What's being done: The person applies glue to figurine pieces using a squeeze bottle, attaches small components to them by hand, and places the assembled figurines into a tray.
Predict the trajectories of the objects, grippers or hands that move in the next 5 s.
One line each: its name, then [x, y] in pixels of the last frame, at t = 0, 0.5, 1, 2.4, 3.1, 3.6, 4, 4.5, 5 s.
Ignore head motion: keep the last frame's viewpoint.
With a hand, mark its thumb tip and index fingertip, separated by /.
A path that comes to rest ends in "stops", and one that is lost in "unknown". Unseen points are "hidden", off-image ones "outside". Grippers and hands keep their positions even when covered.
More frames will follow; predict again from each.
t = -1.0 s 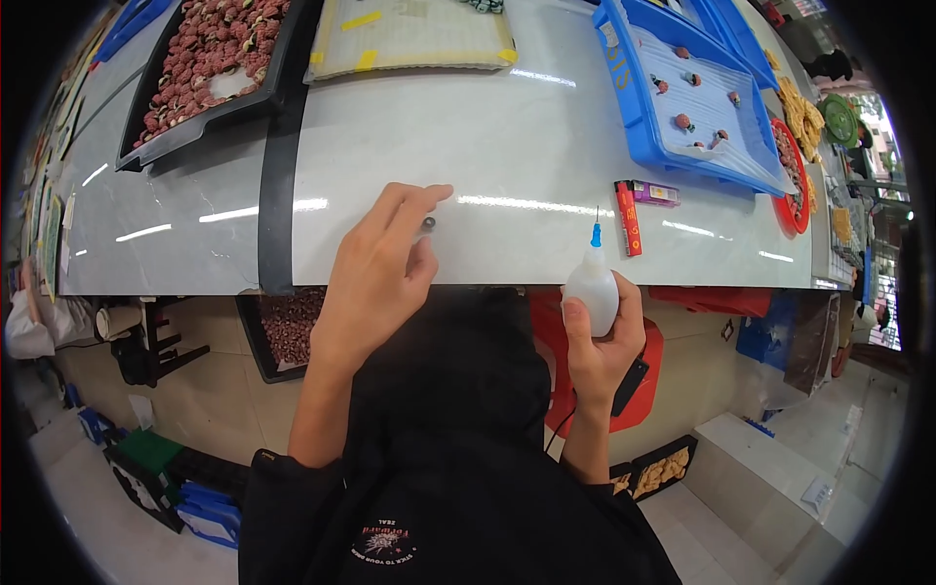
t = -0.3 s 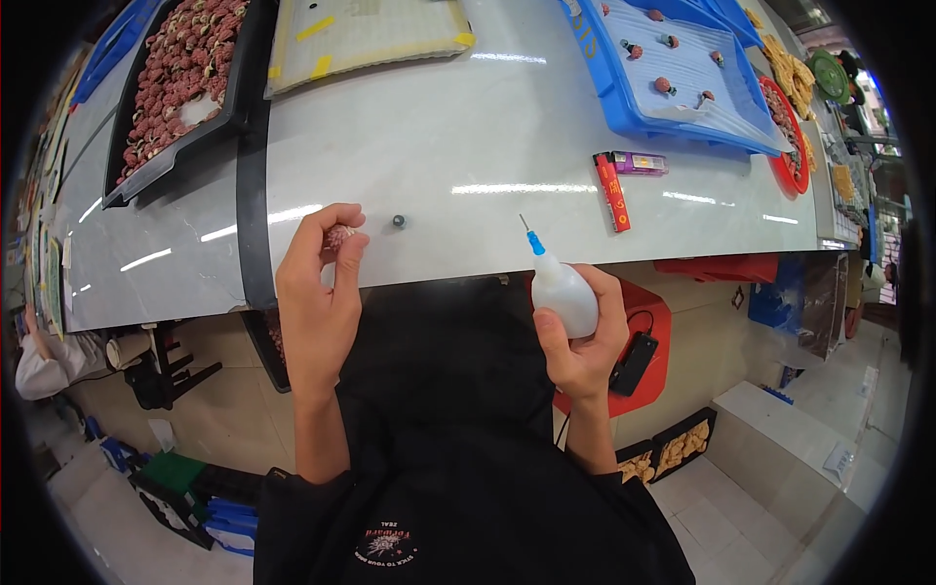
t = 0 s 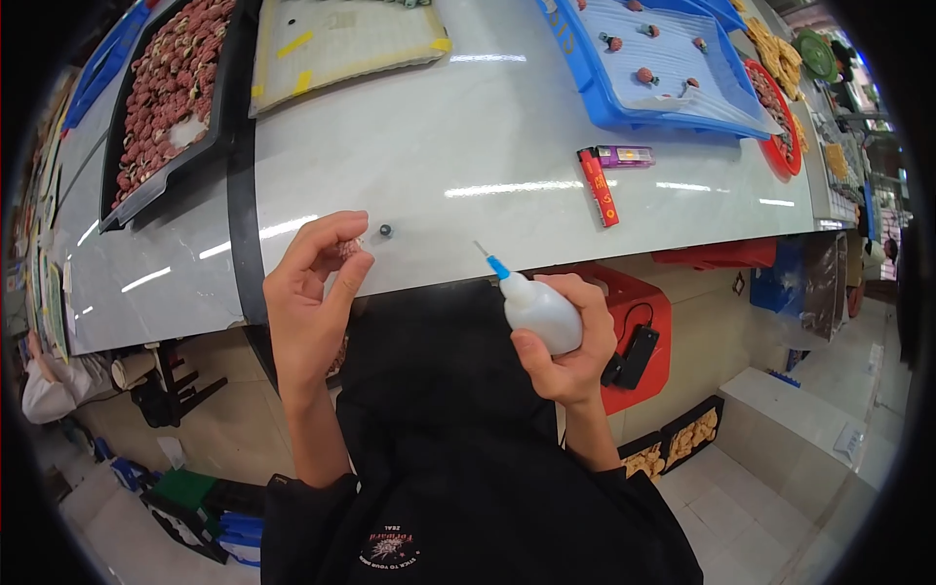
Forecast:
white squeeze glue bottle with blue nozzle: [540, 312] [496, 321] [491, 327] [538, 333] [537, 275] [475, 127] stops
pink and cream figurine piece: [348, 249] [377, 255] [377, 266] [411, 290] [363, 268] [307, 231] [292, 234] [300, 238] [365, 288]
small dark green component: [385, 230] [385, 230] [385, 230] [385, 230] [385, 230] [385, 230] [385, 230] [385, 230] [396, 290]
left hand: [363, 253]/[363, 226] [365, 267]/[376, 234] [362, 277]/[376, 244] [396, 301]/[413, 276] [352, 282]/[362, 253] [293, 242]/[301, 216] [277, 244]/[287, 219] [287, 248]/[297, 224] [359, 307]/[357, 271]
right hand: [517, 332]/[546, 280] [473, 341]/[495, 284] [471, 346]/[490, 288] [508, 345]/[556, 287] [513, 290]/[559, 241] [461, 149]/[498, 113] [495, 170]/[550, 129] [409, 238]/[406, 217] [418, 296]/[403, 275]

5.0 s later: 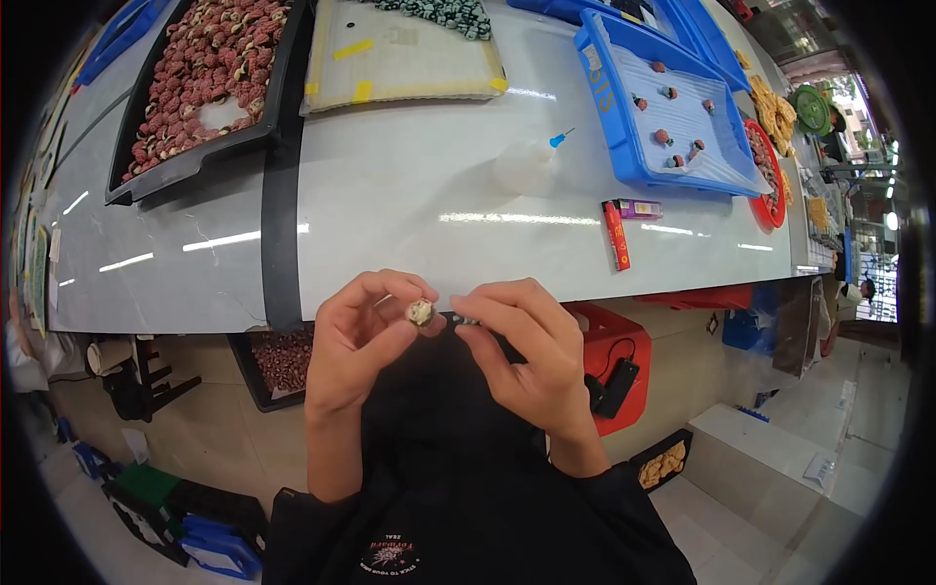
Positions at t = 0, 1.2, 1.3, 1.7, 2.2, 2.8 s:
pink and cream figurine piece: [420, 312] [484, 371] [490, 368] [477, 341] [476, 288] [671, 141]
small dark green component: [458, 317] [499, 373] [505, 370] hidden hidden hidden
left hand: [411, 329]/[413, 294] [480, 391]/[477, 366] [485, 386]/[484, 361] [470, 357]/[471, 336] [467, 301]/[471, 276] [242, 100]/[232, 77]
right hand: [469, 324]/[467, 304] [502, 381]/[519, 376] [509, 377]/[526, 374] [498, 351]/[511, 350] [493, 304]/[499, 294] [673, 157]/[680, 153]

